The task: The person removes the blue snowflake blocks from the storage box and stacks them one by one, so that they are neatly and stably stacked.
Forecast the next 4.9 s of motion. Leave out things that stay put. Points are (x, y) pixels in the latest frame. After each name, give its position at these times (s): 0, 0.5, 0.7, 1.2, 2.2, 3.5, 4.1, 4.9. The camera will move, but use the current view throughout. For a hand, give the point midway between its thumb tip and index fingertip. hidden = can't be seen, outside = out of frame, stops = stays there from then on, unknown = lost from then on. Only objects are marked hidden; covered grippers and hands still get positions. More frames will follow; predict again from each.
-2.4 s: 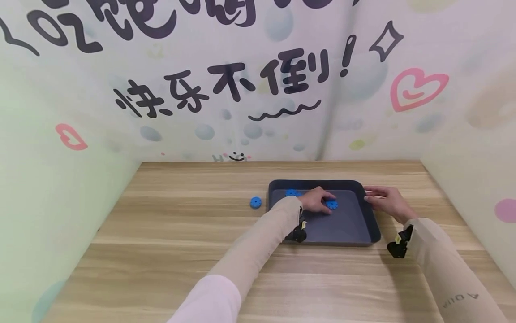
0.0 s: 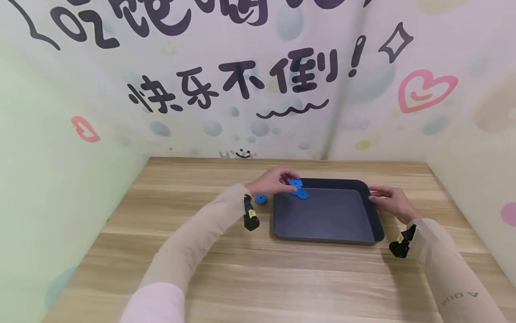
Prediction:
blue snowflake block: (296, 183) (271, 187) (268, 190) (263, 195) (262, 196) hidden (262, 197) (262, 197)
left hand: (297, 184) (272, 186) (269, 190) (263, 195) (263, 197) (286, 192) (300, 188) (301, 190)

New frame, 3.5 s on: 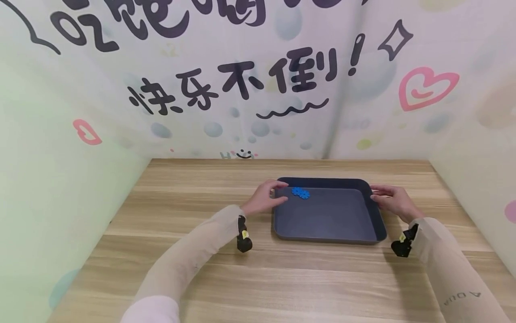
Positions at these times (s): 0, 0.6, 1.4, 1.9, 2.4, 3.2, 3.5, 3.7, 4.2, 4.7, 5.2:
blue snowflake block: (297, 191) (297, 191) (300, 191) (300, 195) (300, 196) (296, 191) (284, 188) (277, 188) (266, 191) (262, 194) (262, 196)
left hand: (286, 192) (300, 188) (302, 190) (301, 197) (302, 198) (298, 192) (285, 189) (278, 188) (269, 190) (263, 194) (264, 197)

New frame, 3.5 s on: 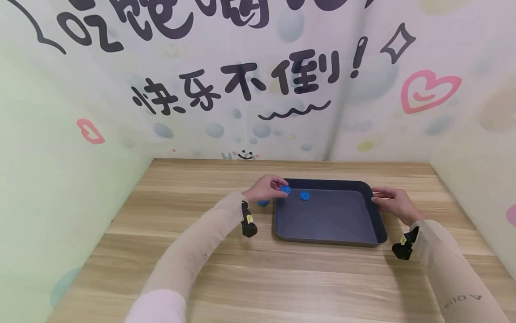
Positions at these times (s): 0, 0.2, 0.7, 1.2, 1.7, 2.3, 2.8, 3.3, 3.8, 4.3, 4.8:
blue snowflake block: (285, 189) (278, 189) (268, 191) (263, 195) stops
left hand: (287, 190) (279, 189) (270, 191) (264, 195) (265, 197) (266, 198) (265, 198) (265, 193) (280, 193) (300, 194) (308, 193)

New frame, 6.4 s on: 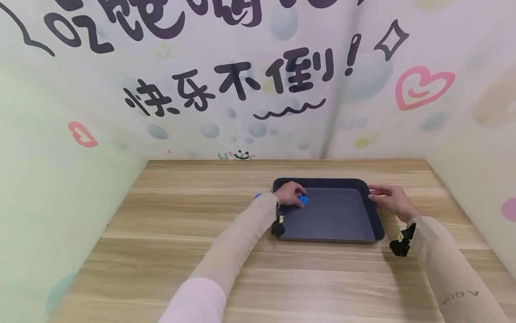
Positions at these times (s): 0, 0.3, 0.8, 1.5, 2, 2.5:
blue snowflake block: (303, 200) (302, 201) (297, 191) (272, 194) (262, 192) (260, 196)
left hand: (303, 200) (303, 201) (297, 192) (274, 194) (264, 193) (261, 196)

